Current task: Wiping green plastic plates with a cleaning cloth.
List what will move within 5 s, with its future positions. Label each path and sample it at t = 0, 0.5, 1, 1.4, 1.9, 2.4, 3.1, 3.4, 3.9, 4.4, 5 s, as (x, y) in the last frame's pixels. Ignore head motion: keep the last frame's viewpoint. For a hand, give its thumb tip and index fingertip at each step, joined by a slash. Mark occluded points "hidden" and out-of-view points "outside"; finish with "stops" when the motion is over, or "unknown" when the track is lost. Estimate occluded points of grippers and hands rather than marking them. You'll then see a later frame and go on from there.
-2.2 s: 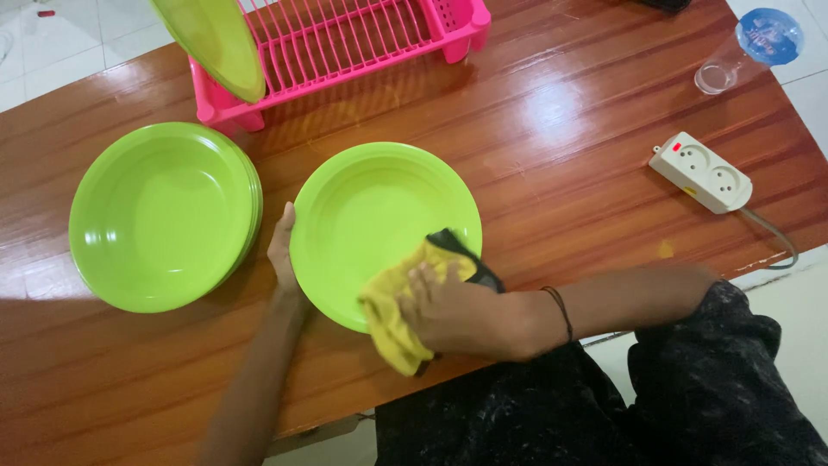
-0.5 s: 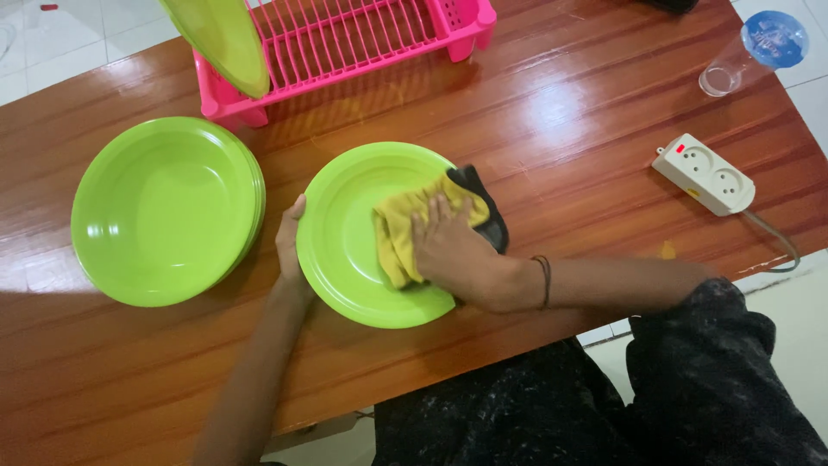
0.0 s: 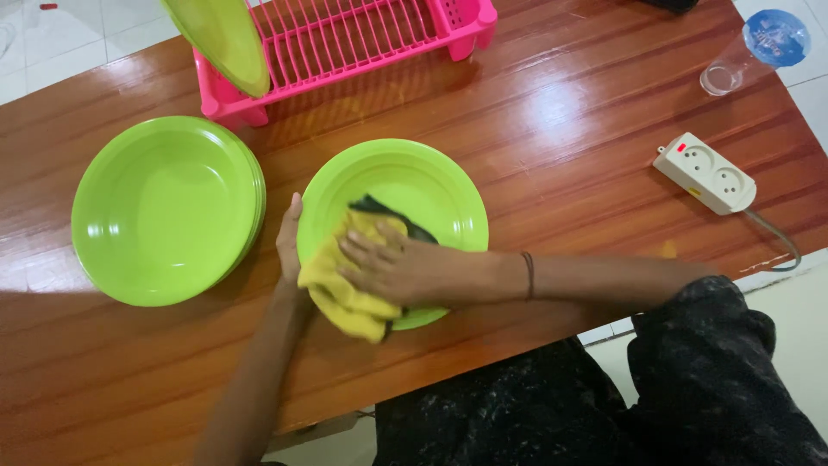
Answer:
yellow and black cleaning cloth: (362, 268) (437, 266) (368, 245) (434, 250) (368, 250) (423, 232) (355, 252) (397, 213) (436, 271) (385, 273) (515, 157)
left hand: (298, 187)/(353, 190) (306, 198)/(335, 192) (303, 196)/(340, 186) (302, 198)/(332, 190) (303, 195)/(350, 185) (319, 219)/(339, 206) (303, 202)/(343, 193) (316, 211)/(336, 203) (313, 213)/(334, 203) (315, 214)/(334, 204) (304, 218)/(336, 200)
right hand: (377, 281)/(342, 268) (439, 285)/(428, 259) (374, 262)/(347, 241) (437, 263)/(421, 235) (375, 268)/(348, 250) (425, 246)/(408, 216) (363, 265)/(345, 242) (407, 223)/(390, 200) (453, 283)/(431, 268) (442, 270)/(442, 276) (566, 187)/(523, 143)

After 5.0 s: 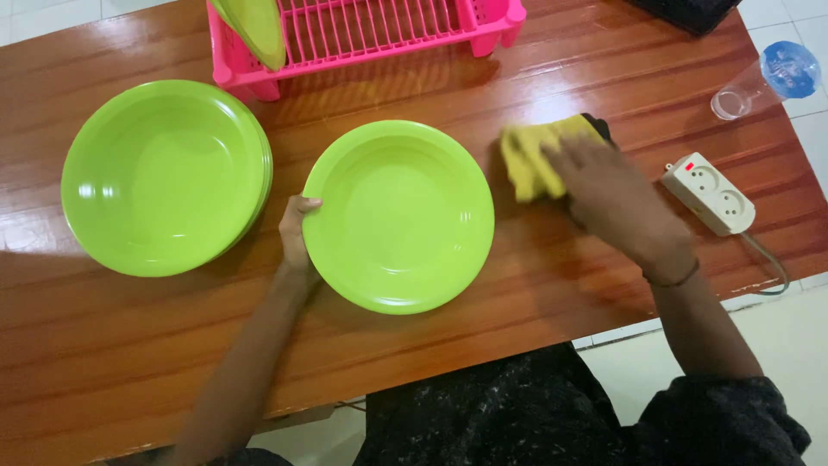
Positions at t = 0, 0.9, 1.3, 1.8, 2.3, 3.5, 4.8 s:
green plastic plate: (399, 216) (401, 216) (410, 239) (424, 228) (467, 215) (388, 186) (416, 161)
yellow and black cleaning cloth: (554, 158) (602, 163) stops
left hand: (316, 201)/(349, 186) (310, 197)/(332, 182) (337, 218)/(349, 188) (353, 223)/(379, 213) (373, 230)/(389, 209) (335, 189)/(293, 193) (375, 237)/(364, 212)
right hand: (580, 195)/(544, 148) (459, 192)/(468, 197) (493, 218)/(473, 199) (491, 212)/(457, 221) (522, 176)/(500, 171) (485, 152)/(470, 131) (486, 175)/(442, 168)

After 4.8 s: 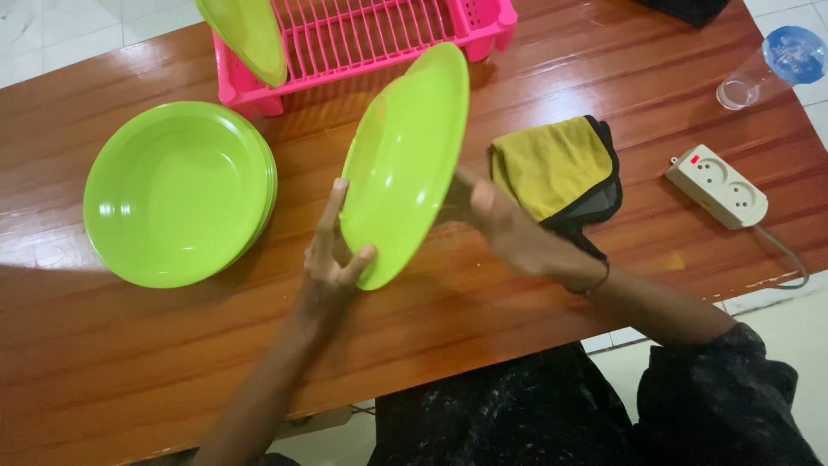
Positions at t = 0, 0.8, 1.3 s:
green plastic plate: (405, 163) (308, 43) (259, 48)
left hand: (369, 239)/(356, 215) (378, 221)/(357, 174) (384, 222)/(366, 178)
right hand: (475, 175)/(432, 170) (330, 26)/(354, 42) (277, 26)/(300, 36)

